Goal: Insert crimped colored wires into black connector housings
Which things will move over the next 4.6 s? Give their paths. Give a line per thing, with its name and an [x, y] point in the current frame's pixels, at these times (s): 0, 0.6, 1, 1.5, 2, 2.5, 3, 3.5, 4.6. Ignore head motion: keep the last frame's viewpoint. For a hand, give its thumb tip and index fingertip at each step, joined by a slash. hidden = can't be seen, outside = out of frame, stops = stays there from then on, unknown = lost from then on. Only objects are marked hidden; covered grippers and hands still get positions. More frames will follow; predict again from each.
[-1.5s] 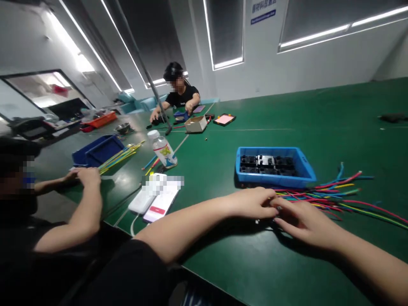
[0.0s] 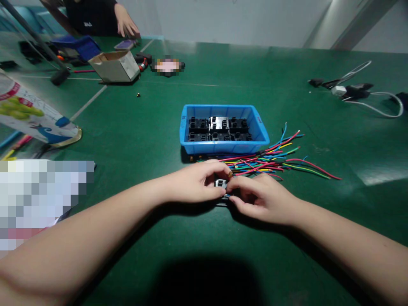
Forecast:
black connector housing: [222, 192] [221, 192] [222, 192] [223, 192] [222, 194] [224, 195] [223, 196] [223, 195] [230, 195]
blue crimped wire: [228, 195] [227, 195] [228, 195] [229, 195] [228, 198] [230, 199] [229, 200] [230, 197] [246, 204]
right hand: [232, 201]/[226, 196] [232, 201]/[231, 201] [235, 200]/[231, 202] [235, 202]/[234, 205] [236, 204]/[238, 206] [235, 205]/[238, 207] [235, 205]/[236, 206] [237, 203]/[233, 205] [255, 176]/[245, 172]

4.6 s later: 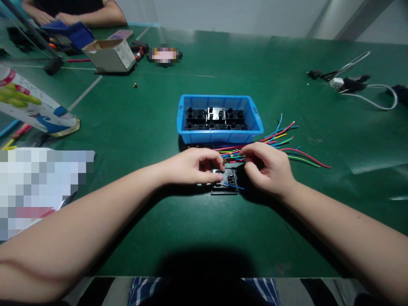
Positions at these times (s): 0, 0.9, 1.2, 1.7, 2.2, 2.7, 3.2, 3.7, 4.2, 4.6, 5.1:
red crimped wire: [289, 149] [291, 148] [286, 145] [235, 157] [236, 161] [235, 169] [234, 168] [234, 168] [232, 168] [287, 150] [285, 151]
left hand: [224, 180]/[223, 173] [220, 169]/[226, 161] [214, 158]/[221, 156] [213, 159]/[215, 161] [213, 165]/[212, 167] [218, 174]/[217, 175] [217, 174]/[217, 175] stops
right hand: [248, 163]/[239, 159] [237, 166]/[235, 165] [237, 161]/[231, 159] [238, 163]/[232, 160] [240, 166]/[238, 166] [239, 167]/[247, 177] [239, 166]/[248, 175] [238, 165]/[248, 175] [237, 172]/[234, 171] [237, 175]/[225, 172] [237, 176]/[227, 173]

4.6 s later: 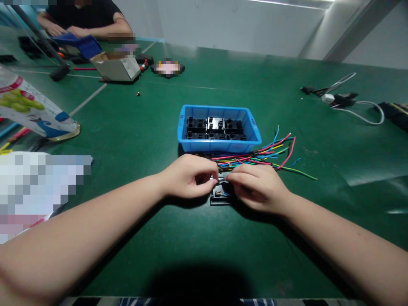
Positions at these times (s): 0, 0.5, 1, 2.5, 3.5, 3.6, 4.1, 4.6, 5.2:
right hand: [236, 185]/[224, 182] [236, 186]/[226, 183] [230, 198]/[227, 188] [226, 197]/[228, 190] [226, 200]/[226, 191] [226, 202]/[225, 191] [228, 202]/[215, 188] [228, 203]/[220, 193] [229, 201]/[220, 194]

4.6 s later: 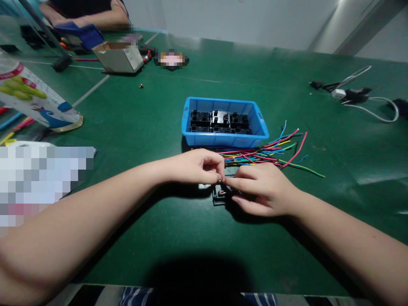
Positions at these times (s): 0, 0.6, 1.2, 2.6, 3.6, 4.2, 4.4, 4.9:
red crimped wire: [293, 158] [291, 159] [292, 159] [291, 162] [290, 163] [287, 167] stops
left hand: [217, 181]/[219, 182] [219, 181]/[220, 182] [224, 180]/[220, 181] [232, 176]/[224, 179] [229, 172]/[218, 178] [226, 170]/[212, 177] [224, 173]/[211, 179] [227, 174]/[214, 178]
right hand: [233, 198]/[225, 188] [233, 196]/[225, 189] [243, 181]/[235, 178] [239, 175]/[229, 171] [235, 179]/[241, 185] [232, 180]/[234, 184] stops

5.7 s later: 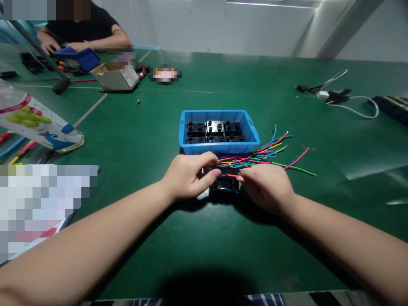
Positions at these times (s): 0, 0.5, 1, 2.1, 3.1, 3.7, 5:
black connector housing: [224, 182] [227, 182] [226, 177] [226, 177] [225, 177] [225, 191] [215, 196]
red crimped wire: [288, 167] [290, 164] [286, 178] [285, 175] [283, 173] [283, 174] [279, 178]
left hand: [218, 172]/[216, 169] [225, 182]/[230, 169] [218, 184]/[232, 168] [222, 186]/[231, 169] [222, 185]/[230, 171] [223, 193]/[223, 185] [223, 178]/[214, 184]
right hand: [238, 179]/[239, 182] [239, 181]/[236, 182] [229, 190]/[223, 168] [231, 188]/[226, 171] [232, 187]/[228, 169] [232, 191]/[228, 186] [233, 190]/[223, 187]

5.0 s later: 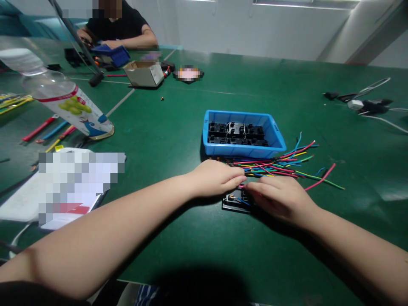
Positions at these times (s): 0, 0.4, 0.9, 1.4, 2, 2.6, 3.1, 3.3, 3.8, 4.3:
right hand: [254, 195]/[243, 190] [253, 196]/[243, 190] [254, 195]/[244, 190] [255, 195]/[243, 190] [255, 195]/[243, 190] [255, 195]/[242, 190] [251, 206]/[241, 199] [250, 207]/[241, 199] [250, 206]/[245, 202] [253, 200]/[244, 196]

